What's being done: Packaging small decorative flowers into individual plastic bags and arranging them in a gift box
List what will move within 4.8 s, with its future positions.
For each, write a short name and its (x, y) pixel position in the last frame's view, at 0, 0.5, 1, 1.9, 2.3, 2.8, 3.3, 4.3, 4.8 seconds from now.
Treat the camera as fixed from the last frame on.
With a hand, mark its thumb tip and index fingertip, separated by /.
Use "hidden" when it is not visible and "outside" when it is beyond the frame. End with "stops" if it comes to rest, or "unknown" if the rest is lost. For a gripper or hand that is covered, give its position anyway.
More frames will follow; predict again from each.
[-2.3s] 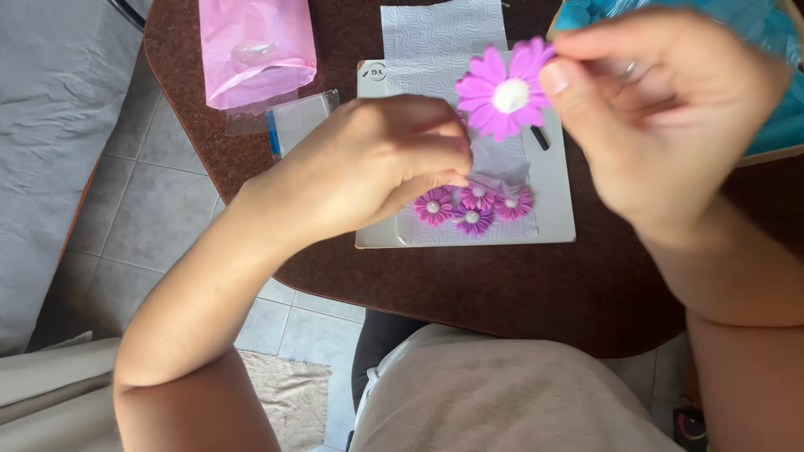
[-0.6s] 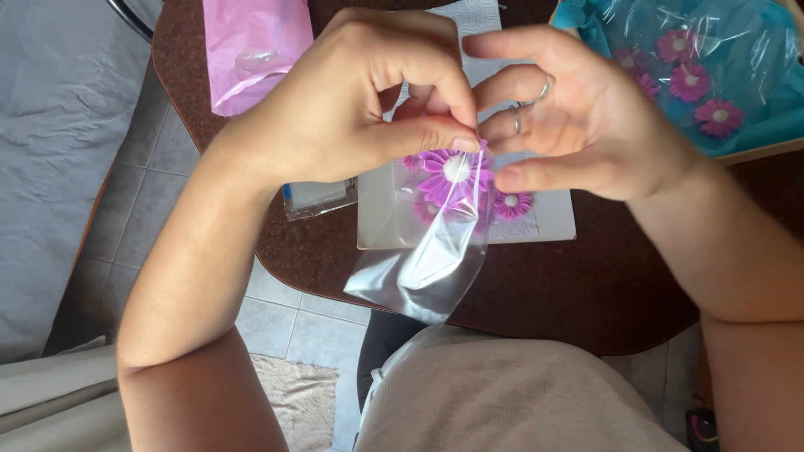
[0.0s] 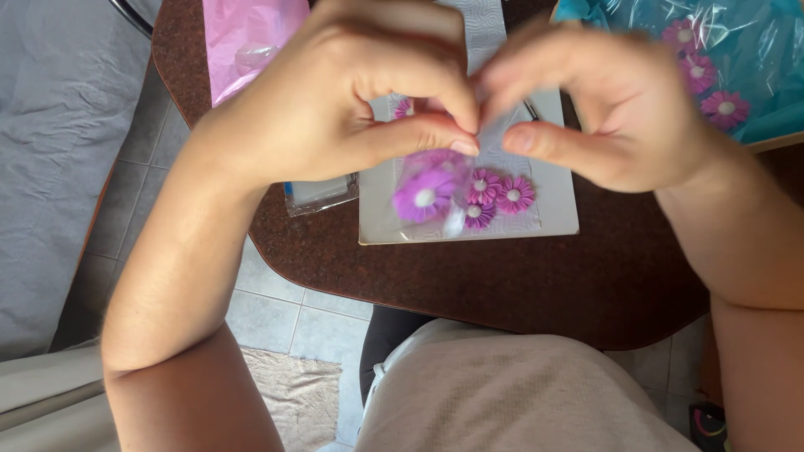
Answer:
purple decorative flower: (425, 197) (475, 115) (755, 43) hidden hidden hidden hidden hidden (683, 106)
small clear plastic bag: (435, 182) (486, 99) (753, 43) hidden hidden hidden hidden hidden hidden
small clear plastic bag: hidden hidden hidden hidden hidden (309, 153) (319, 120) (523, 49) (519, 67)
right hand: (504, 141)/(487, 89) (539, 76)/(491, 37) outside unknown

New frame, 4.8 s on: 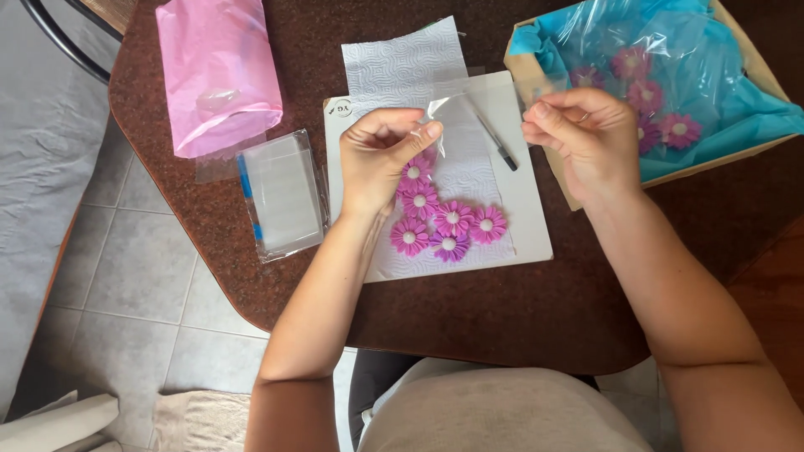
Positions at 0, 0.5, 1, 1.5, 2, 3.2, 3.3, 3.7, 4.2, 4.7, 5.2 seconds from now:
small clear plastic bag: (475, 110) (468, 140) (429, 131) (442, 134) (439, 143) (443, 189) (450, 191) (455, 193) (442, 163) (388, 184) (394, 232)
clear pen with black cap: (492, 134) (492, 134) (492, 134) (538, 109) (541, 70) (457, 174) (462, 183) (476, 176) (520, 85) (463, 160) (439, 175)
left hand: (436, 126)/(417, 112) (421, 120)/(412, 111) (420, 118)/(409, 109) (424, 126)/(415, 114) (427, 134)/(418, 122) (436, 146)/(432, 135) (441, 148)/(437, 137) (443, 148)/(439, 136) (421, 140)/(414, 126) (361, 153)/(351, 146) (386, 198)/(386, 187)
right hand: (538, 107)/(544, 96) (477, 205)/(471, 178) (504, 159)/(512, 149) (547, 118)/(553, 115) outside (466, 142)/(468, 124) (470, 136)/(471, 123) (471, 121)/(469, 115) (599, 34)/(601, 90) (468, 172)/(474, 165) (410, 217)/(419, 197)

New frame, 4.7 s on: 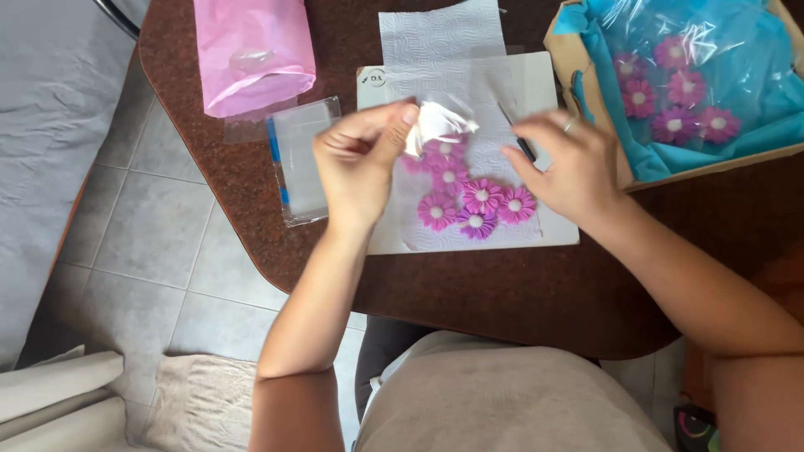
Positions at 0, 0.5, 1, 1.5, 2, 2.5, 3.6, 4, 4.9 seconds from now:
pink decorative flower: (445, 148) (445, 148) (445, 148) (445, 148) (460, 134) (520, 104) (532, 158) (568, 187) (569, 278)
small clear plastic bag: (437, 144) (445, 191) (455, 195) (430, 153) (427, 152) (453, 186) (480, 192) (496, 214) (476, 203)
left hand: (416, 108)/(406, 100) (443, 154)/(444, 142) (460, 188)/(450, 168) (396, 166)/(396, 160) (409, 162)/(415, 153) (455, 164)/(450, 171) (478, 164)/(472, 162) (487, 175)/(471, 165) (485, 186)/(457, 176)
right hand: (512, 142)/(520, 135) (465, 175)/(476, 155) (462, 170)/(472, 167) (447, 151)/(479, 163) (456, 132)/(462, 121) (494, 67)/(501, 35) (473, 126)/(477, 115) (493, 155)/(482, 152) (499, 153)/(498, 146)

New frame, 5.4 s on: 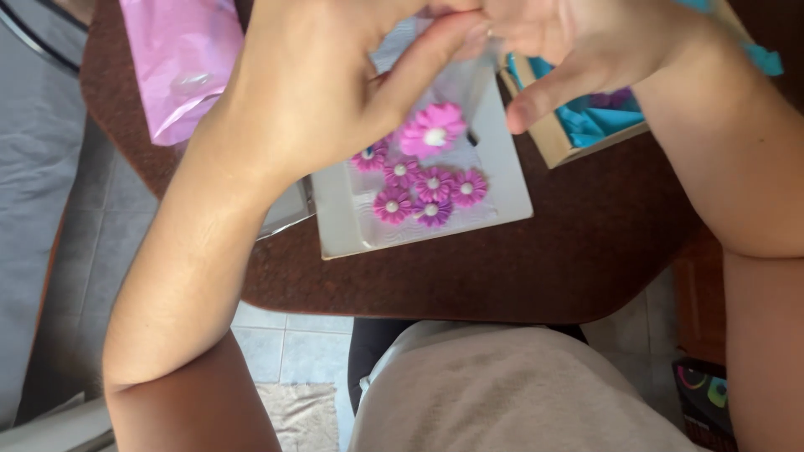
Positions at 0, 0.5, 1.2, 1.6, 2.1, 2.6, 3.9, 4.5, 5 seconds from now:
pink decorative flower: (433, 134) (601, 42) hidden hidden hidden hidden hidden hidden (566, 96)
small clear plastic bag: (446, 100) (613, 37) hidden hidden hidden hidden hidden hidden hidden
small clear plastic bag: hidden hidden hidden hidden hidden hidden (265, 156) (244, 179) (405, 134)
pack of clear bags with blue strip: (205, 155) (205, 155) (205, 155) (226, 171) (241, 170) (252, 168) (254, 173) (264, 171) (264, 171)
left hand: (450, 23)/(456, 24) (391, 118)/(378, 81) (267, 208)/(268, 194) (280, 183)/(273, 177) (308, 205)/(272, 174) (274, 189)/(278, 174) (298, 228)/(293, 211) (260, 233)/(210, 218) (375, 152)/(364, 137)
right hand: (513, 118)/(434, 24) (625, 18)/(612, 20) unknown

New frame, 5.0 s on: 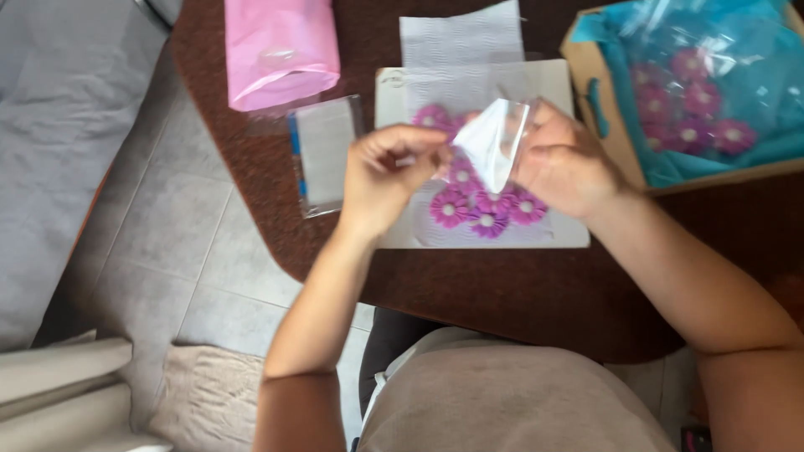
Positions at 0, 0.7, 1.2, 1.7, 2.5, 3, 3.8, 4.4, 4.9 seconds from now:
small clear plastic bag: (487, 144) (445, 105) (496, 150) (493, 154) (552, 137) (518, 127) (508, 165) (518, 184) (523, 190)
left hand: (453, 156)/(447, 139) (430, 82)/(434, 74) (487, 128)/(481, 118) (484, 126)/(480, 118) (523, 172)/(532, 165) (496, 147)/(496, 137) (500, 135)/(500, 130) (519, 162)/(516, 145) (549, 204)/(545, 146)
right hand: (523, 156)/(517, 116) (536, 135)/(543, 138) (506, 185)/(505, 170) (499, 189)/(490, 181) (618, 90)/(607, 91) (600, 99)/(598, 98) (524, 175)/(523, 170) (534, 162)/(542, 161) (539, 173)/(548, 152)

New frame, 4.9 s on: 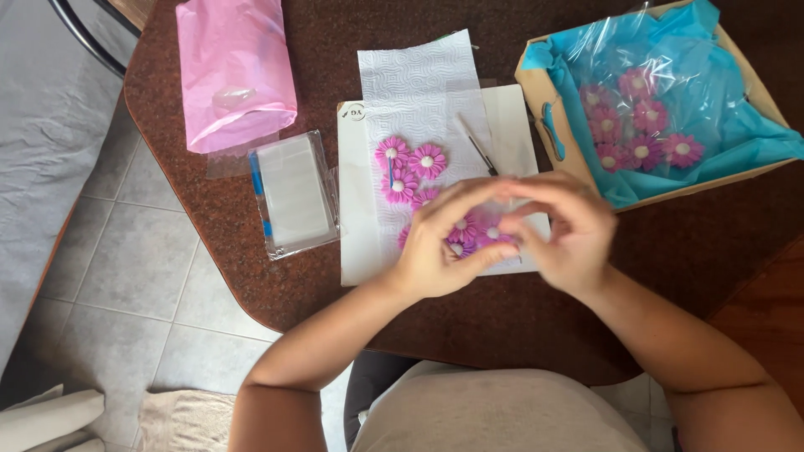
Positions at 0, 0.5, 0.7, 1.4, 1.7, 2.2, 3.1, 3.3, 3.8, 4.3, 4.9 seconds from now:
small clear plastic bag: (492, 226) (438, 159) (411, 134) (427, 148) (443, 159) (457, 179) (459, 195) (463, 194) (421, 155) (441, 212) (458, 224)
clear pen with black cap: (479, 148) (479, 148) (479, 148) (570, 120) (565, 66) (499, 115) (453, 179) (470, 182) (511, 123) (463, 177) (463, 177)
left hand: (519, 240)/(509, 183) (435, 150)/(439, 149) (391, 123)/(394, 116) (425, 150)/(426, 137) (438, 161)/(440, 146) (448, 166)/(451, 152) (441, 166)/(447, 165) (442, 168)/(447, 160) (401, 140)/(409, 134) (422, 197)/(427, 183) (450, 231)/(456, 209)
right hand: (507, 207)/(514, 185) (518, 162)/(520, 147) (500, 177)/(510, 160) (619, 89)/(634, 107) (637, 19)/(654, 2) (540, 78)/(558, 49) (458, 145)/(456, 135) (462, 138)/(451, 129) (527, 119)/(529, 142) (489, 193)/(497, 164) (453, 217)/(465, 211)

